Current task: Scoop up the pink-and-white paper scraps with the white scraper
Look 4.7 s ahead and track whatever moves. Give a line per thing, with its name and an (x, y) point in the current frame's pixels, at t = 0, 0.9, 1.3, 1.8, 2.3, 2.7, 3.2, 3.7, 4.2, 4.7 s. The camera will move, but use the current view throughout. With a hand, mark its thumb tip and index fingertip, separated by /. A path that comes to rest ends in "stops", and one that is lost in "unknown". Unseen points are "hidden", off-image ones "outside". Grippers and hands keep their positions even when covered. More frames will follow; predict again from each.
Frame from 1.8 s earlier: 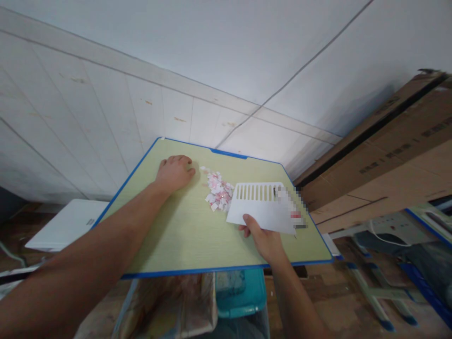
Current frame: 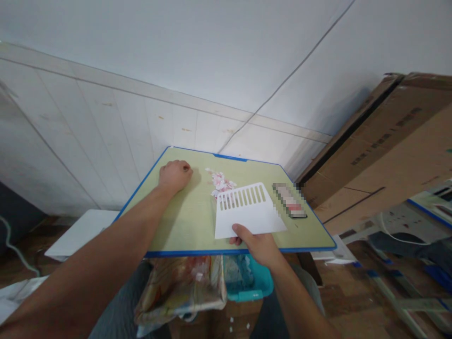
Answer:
white slotted scraper: (246, 210) (246, 214) (250, 203) (240, 174) (244, 178) (242, 181) (243, 182) (239, 183) (242, 182) (236, 193)
single white paper scrap: hidden hidden hidden hidden hidden hidden (215, 200) (215, 200) (215, 200) (216, 216)
left hand: (188, 170)/(189, 171) (194, 170)/(195, 169) (195, 171)/(195, 169) (196, 160)/(199, 157) (201, 165)/(204, 162) stops
right hand: (229, 222)/(234, 238) (229, 229)/(233, 247) (236, 215)/(239, 226) (228, 186)/(234, 197) (231, 192)/(236, 202) (223, 196)/(227, 207) (224, 197)/(231, 209) (219, 201)/(226, 210) (225, 198)/(227, 204) (224, 213)/(229, 224)

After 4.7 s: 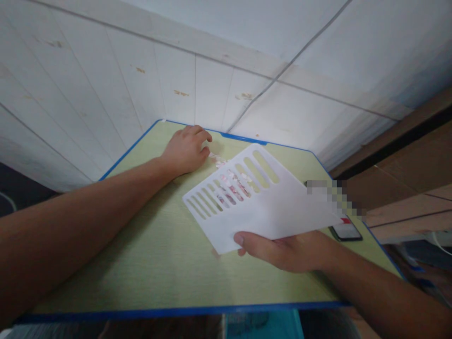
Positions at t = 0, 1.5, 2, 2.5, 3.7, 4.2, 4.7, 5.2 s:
white slotted scraper: (254, 201) (245, 207) (236, 230) (239, 223) (244, 201) (241, 224) (244, 221) (287, 160)
single white paper scrap: (215, 252) (204, 276) (192, 305) hidden (244, 277) (250, 301) (259, 336) hidden
left hand: (205, 147)/(210, 143) (209, 148)/(207, 140) (207, 147)/(207, 140) (205, 146)/(209, 140) (193, 147)/(199, 136) (192, 146)/(198, 137) (193, 144)/(199, 136) (181, 138)/(189, 132)
right hand: (233, 238)/(240, 257) (222, 248)/(234, 270) (214, 282)/(227, 295) (211, 278)/(227, 290) (247, 244)/(251, 238) (251, 270)/(250, 257) (252, 267)/(254, 256) (280, 170)/(281, 178)

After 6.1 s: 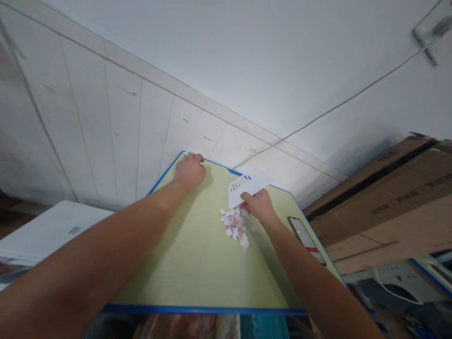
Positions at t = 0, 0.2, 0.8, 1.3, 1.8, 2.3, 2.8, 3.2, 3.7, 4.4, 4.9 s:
white slotted scraper: (247, 187) (249, 190) (252, 204) (270, 220) (268, 189) (277, 192) (282, 227) (286, 243) (295, 254) (294, 259) (299, 250)
pile of pink-and-white paper scraps: (235, 225) (237, 225) (246, 238) (244, 217) (252, 222) (252, 222) (251, 213) stops
single white paper scrap: hidden hidden hidden hidden (244, 249) (244, 249) (248, 261) (252, 273) (257, 290) (265, 306) hidden
left hand: (198, 166)/(203, 163) (199, 165)/(203, 162) (199, 166)/(204, 162) (199, 166)/(204, 162) (199, 166)/(203, 163) (199, 167)/(204, 164) (205, 171)/(210, 167) (210, 172)/(216, 168) (214, 180)/(215, 175) stops
right hand: (241, 196)/(240, 198) (239, 201)/(239, 204) (242, 220)/(243, 224) (263, 233)/(266, 242) (258, 199)/(260, 203) (259, 202)/(260, 211) (265, 240)/(267, 262) (270, 258)/(277, 289) (280, 267)/(286, 291) (279, 272)/(285, 296) (285, 262)/(290, 287)

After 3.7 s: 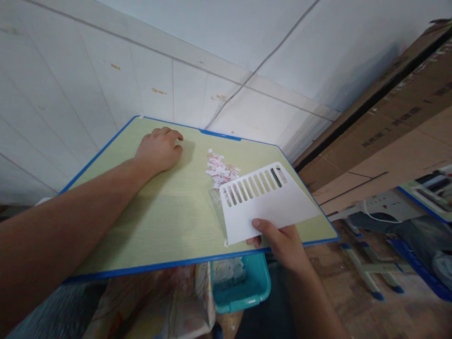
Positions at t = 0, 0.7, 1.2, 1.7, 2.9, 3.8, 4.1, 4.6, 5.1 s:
white slotted scraper: (266, 203) (265, 209) (271, 199) (261, 182) (262, 182) (262, 190) (260, 186) (253, 192) (252, 199)
single white paper scrap: (227, 243) (235, 255) hidden hidden hidden hidden hidden hidden hidden
right hand: (248, 219)/(256, 238) (247, 224)/(256, 243) (256, 213)/(261, 234) (239, 192)/(236, 208) (245, 193)/(239, 206) (246, 201)/(242, 210) (241, 196)/(233, 211) (240, 204)/(238, 221) (237, 211)/(239, 234)

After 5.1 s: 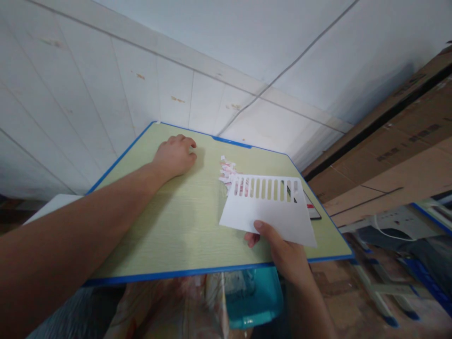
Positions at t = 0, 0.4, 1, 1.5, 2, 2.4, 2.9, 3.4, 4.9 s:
white slotted scraper: (267, 207) (264, 209) (265, 210) (259, 219) (256, 224) (256, 222) (286, 202) (281, 191) (286, 198)
right hand: (251, 218)/(253, 243) (249, 222)/(248, 244) (250, 226)/(252, 248) (245, 237)/(251, 261) (244, 240)/(250, 264) (242, 244)/(248, 266) (271, 211)/(271, 220) (261, 200)/(256, 212) (266, 205)/(261, 219)

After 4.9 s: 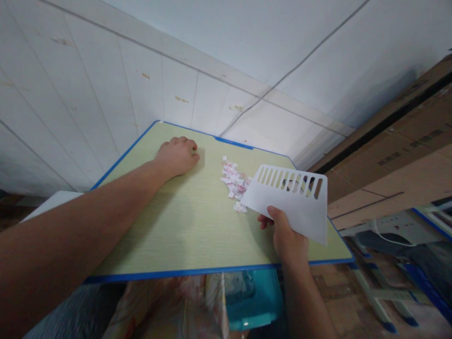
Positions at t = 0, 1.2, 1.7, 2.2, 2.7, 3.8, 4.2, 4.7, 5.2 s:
white slotted scraper: (288, 201) (272, 202) (271, 203) (267, 205) (265, 208) (254, 216) (250, 226) (252, 225) (248, 228)
right hand: (268, 207)/(263, 221) (254, 214)/(252, 232) (255, 216)/(254, 239) (252, 219)/(251, 241) (250, 223)/(249, 244) (242, 237)/(245, 259) (240, 244)/(244, 265) (240, 244)/(242, 268) (238, 250)/(235, 268)

